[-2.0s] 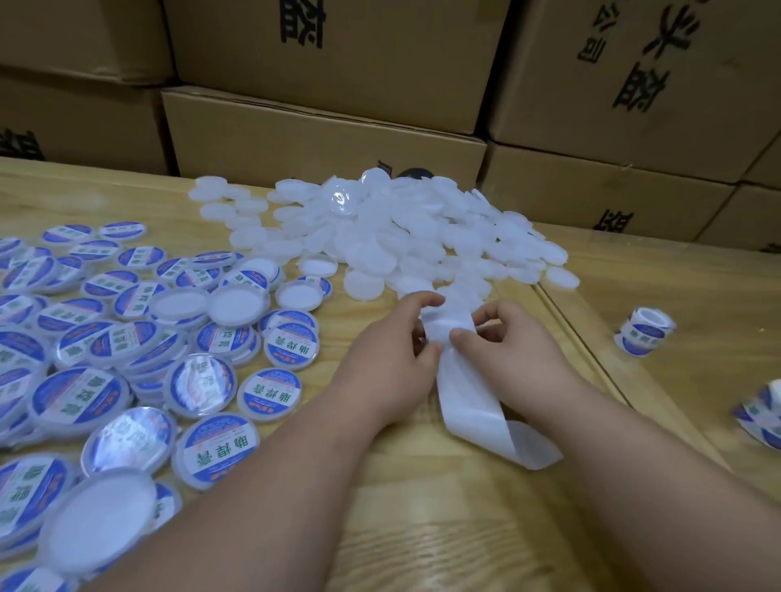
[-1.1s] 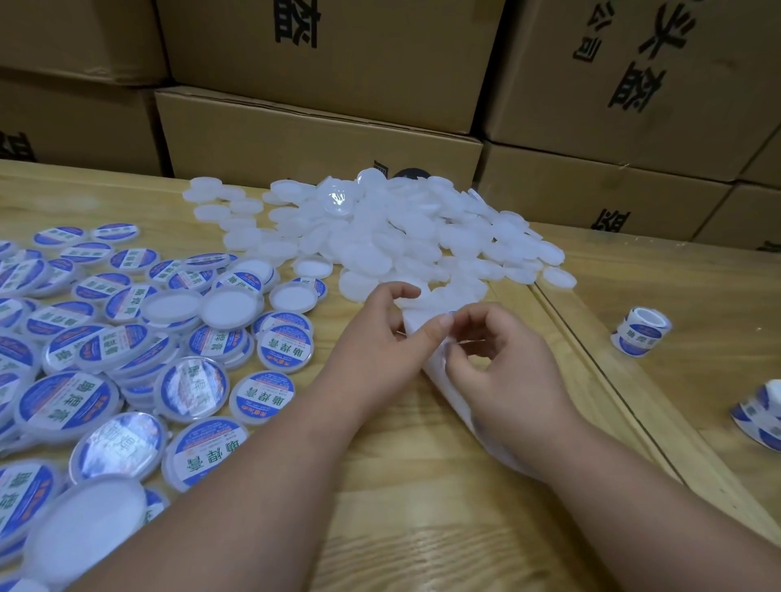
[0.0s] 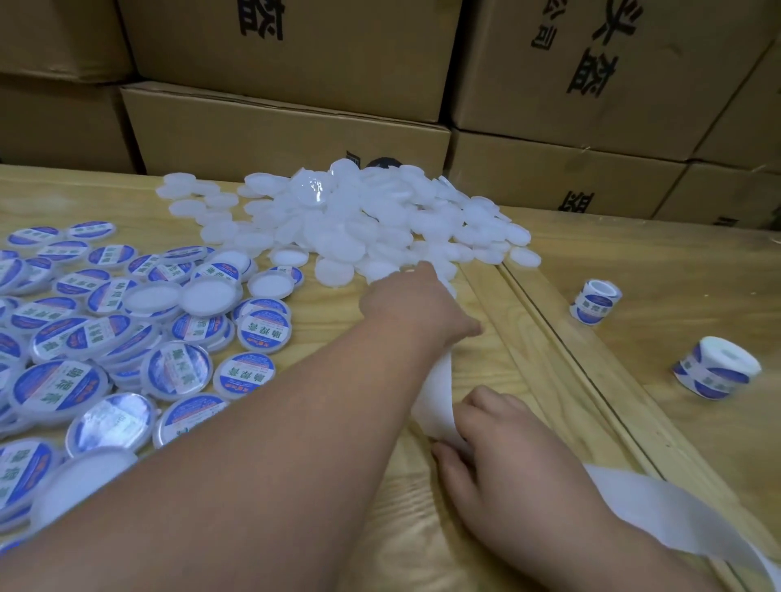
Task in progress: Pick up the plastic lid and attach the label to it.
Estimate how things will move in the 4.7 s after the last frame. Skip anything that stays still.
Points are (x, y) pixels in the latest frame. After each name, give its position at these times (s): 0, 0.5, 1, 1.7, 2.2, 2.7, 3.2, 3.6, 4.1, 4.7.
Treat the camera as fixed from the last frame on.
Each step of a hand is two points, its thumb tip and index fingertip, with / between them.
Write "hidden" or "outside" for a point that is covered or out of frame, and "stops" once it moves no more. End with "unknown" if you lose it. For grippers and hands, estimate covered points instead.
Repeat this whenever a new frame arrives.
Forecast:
label roll with white backing strip: (437, 403) (512, 432) (490, 426) (497, 402) (497, 402) (497, 408) (483, 412) (482, 414) (483, 407) (483, 392)
white plastic lid: hidden (505, 338) (505, 338) (505, 338) (523, 282) (397, 315) (420, 339) (419, 336) (418, 334) (367, 299)
white plastic lid: hidden hidden hidden (423, 308) (415, 307) (407, 300) stops
left hand: (473, 322)/(420, 285) (465, 311)/(461, 325) (474, 311)/(473, 322) (425, 320)/(422, 289) (427, 309)/(427, 290) (402, 312)/(394, 326) (448, 343)/(449, 329) (454, 337)/(446, 330) (441, 328)/(445, 319) (388, 305)/(411, 291)

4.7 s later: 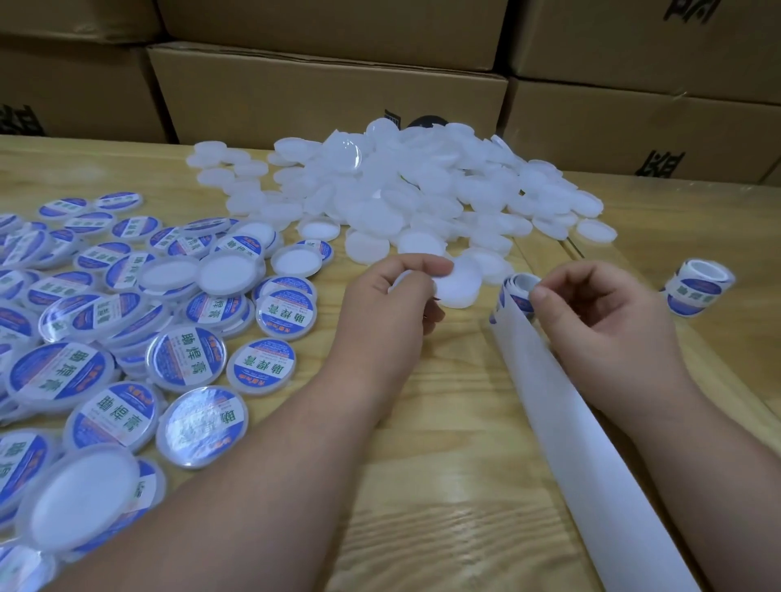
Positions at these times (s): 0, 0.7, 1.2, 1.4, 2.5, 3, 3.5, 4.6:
label roll with white backing strip: (555, 409) (539, 428) (539, 428) (539, 428) (539, 428) (539, 428) (539, 428) (543, 411)
white plastic lid: (404, 281) (423, 289) (434, 294) (441, 291) (450, 307) (438, 291) (401, 258) (274, 314)
white plastic lid: (455, 282) (455, 282) (455, 282) (455, 282) (455, 282) (455, 282) (455, 282) (458, 323)
round blue label: (456, 282) (480, 287) (475, 312) (456, 319) (452, 310) (439, 292) (402, 258) (274, 314)
left hand: (430, 288)/(460, 271) (451, 281)/(485, 286) (426, 257)/(455, 262) (425, 249)/(463, 263) (445, 308)/(486, 278) (474, 302)/(459, 266) (401, 237)/(413, 251) (475, 331)/(470, 292)
right hand: (531, 292)/(536, 294) (501, 304)/(506, 303) (506, 317)/(504, 325) (486, 324)/(482, 332) (481, 308)/(476, 317) (490, 297)/(497, 303) (516, 287)/(516, 292) (543, 278)/(545, 330)

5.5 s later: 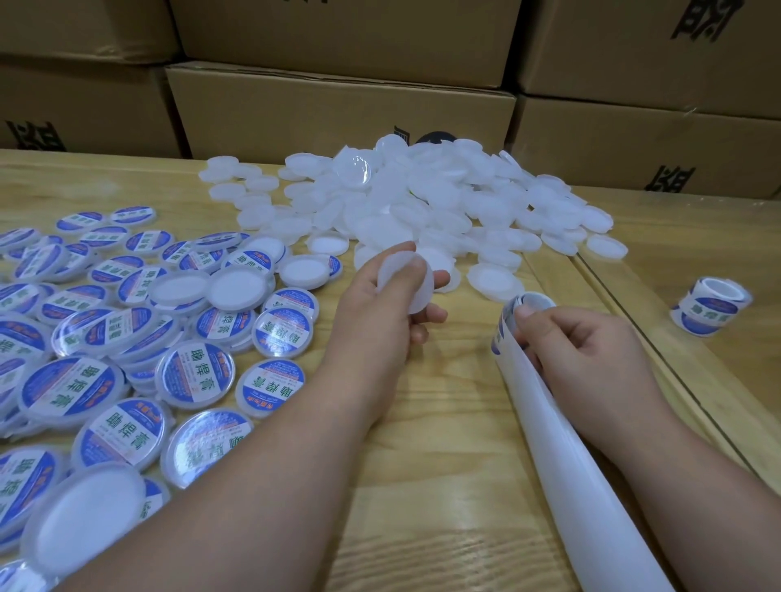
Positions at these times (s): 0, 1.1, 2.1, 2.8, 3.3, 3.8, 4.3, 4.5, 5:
label roll with white backing strip: (549, 433) (545, 434) (557, 415) (557, 460) stops
white plastic lid: (405, 282) (455, 324) (407, 294) (422, 300) (426, 311) (444, 309) (461, 322) (462, 322) (449, 310)
round blue label: hidden hidden (456, 298) (480, 321) (485, 295) (458, 328) (461, 327) (462, 326) (457, 314)
left hand: (416, 255)/(420, 243) (498, 329)/(490, 311) (431, 294)/(438, 274) (453, 308)/(467, 293) (412, 290)/(441, 278) (433, 275)/(476, 280) (451, 323)/(497, 297) (452, 326)/(498, 296) (444, 328)/(476, 287)
right hand: (525, 310)/(532, 352) (491, 345)/(488, 340) (547, 335)/(522, 301) (505, 334)/(494, 330) (508, 321)/(505, 321) (480, 337)/(520, 277) (489, 327)/(525, 277) (488, 327)/(526, 280) (505, 316)/(516, 284)

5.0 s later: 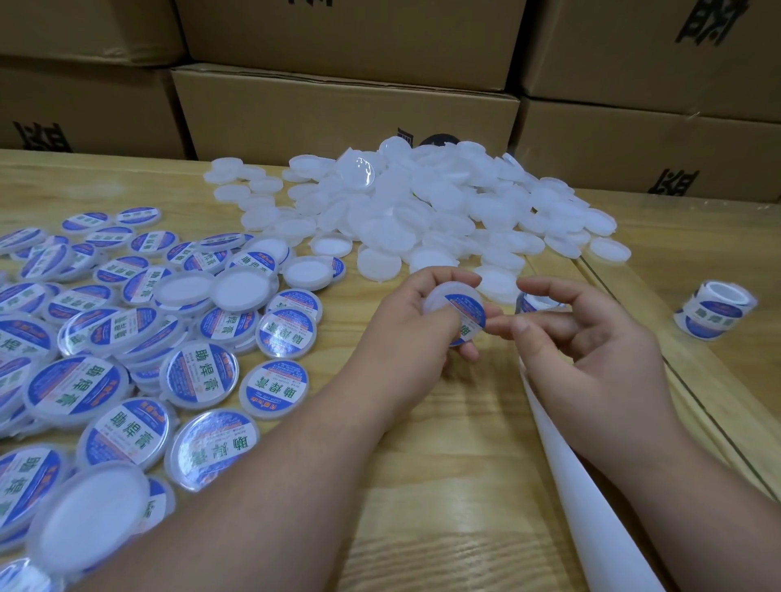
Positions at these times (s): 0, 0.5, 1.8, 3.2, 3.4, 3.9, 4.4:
label roll with white backing strip: (564, 464) (564, 464) (564, 464) (593, 451) (579, 447) (561, 439) (556, 429)
white plastic lid: (453, 312) (432, 296) (266, 304) stops
white plastic lid: hidden hidden hidden (457, 337) (454, 329) (448, 319) (437, 295)
round blue label: (461, 316) (435, 298) (266, 303) stops
left hand: (448, 330)/(480, 289) (405, 249)/(443, 273) (449, 323)/(451, 262) (474, 342)/(473, 307) (471, 330)/(475, 300) (470, 328)/(480, 288) (467, 275)/(478, 268)
right hand: (509, 319)/(520, 286) (556, 308)/(546, 290) (562, 310)/(550, 299) (558, 292)/(583, 355) (519, 317)/(539, 353) (526, 340)/(520, 340) (521, 350)/(504, 343)

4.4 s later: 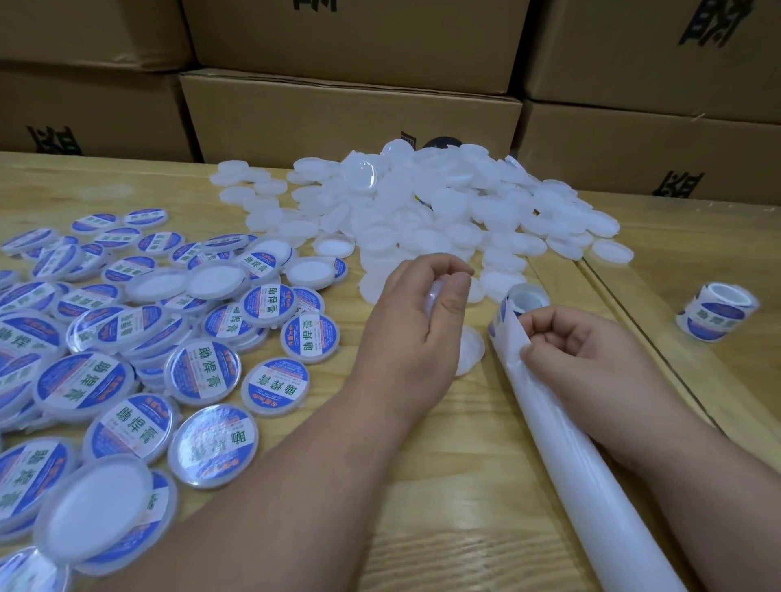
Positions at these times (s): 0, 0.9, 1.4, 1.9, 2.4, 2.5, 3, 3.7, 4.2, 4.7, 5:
label roll with white backing strip: (552, 427) (546, 431) (539, 432) (544, 432) (545, 415) (553, 415) (534, 439) stops
white plastic lid: (436, 294) (456, 314) (459, 317) (453, 315) (428, 302) (423, 300) (439, 310) (439, 295) (459, 313) (466, 319) (464, 313)
round blue label: hidden hidden hidden hidden (463, 302) (466, 299) (497, 316) (494, 303) (468, 321) (469, 321) (466, 315)
left hand: (465, 275)/(476, 268) (497, 318)/(498, 299) (497, 321)/(506, 303) (477, 317)/(495, 303) (438, 305)/(467, 285) (436, 304)/(463, 284) (459, 311)/(491, 307) (431, 257)/(459, 259) (454, 322)/(493, 290) (458, 322)/(503, 296) (451, 327)/(498, 287)
right hand: (520, 350)/(502, 343) (504, 350)/(489, 330) (501, 348)/(490, 337) (510, 349)/(499, 329) (533, 347)/(516, 309) (535, 344)/(520, 308) (515, 330)/(516, 311) (518, 320)/(523, 324) (491, 325)/(489, 329) (494, 322)/(491, 327) (495, 321)/(488, 322)

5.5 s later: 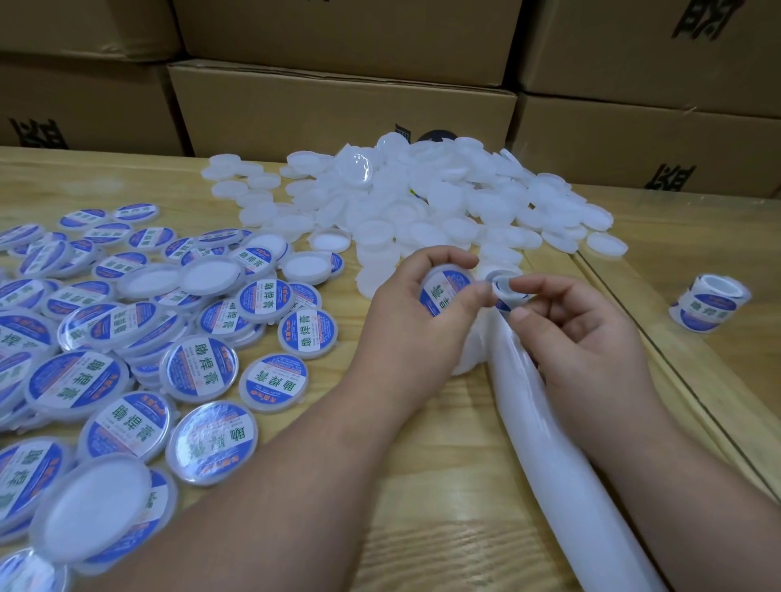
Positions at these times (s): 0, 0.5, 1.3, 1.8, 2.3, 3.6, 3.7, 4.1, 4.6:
label roll with white backing strip: (535, 433) (535, 433) (519, 405) (525, 407) (528, 417) (533, 414) (537, 415) (536, 422) (549, 410)
white plastic lid: (445, 292) (373, 250) (224, 309) stops
white plastic lid: (456, 355) (456, 355) (456, 355) (458, 332) hidden (447, 312) (447, 312) (450, 313) (437, 304)
round blue label: (445, 292) (373, 250) (224, 308) stops
left hand: (483, 282)/(475, 266) (385, 246)/(373, 221) (312, 239)/(326, 250) (475, 352)/(475, 290) (442, 276)/(459, 258) (488, 315)/(490, 293) (491, 316)/(490, 293) (498, 322)/(495, 304) (457, 302)/(475, 286)
right hand: (510, 309)/(509, 288) (516, 309)/(509, 300) (521, 313)/(512, 308) (535, 305)/(522, 311) (505, 302)/(498, 316) (510, 351)/(476, 318) (516, 356)/(470, 316) (490, 345)/(477, 326) (524, 348)/(495, 316)

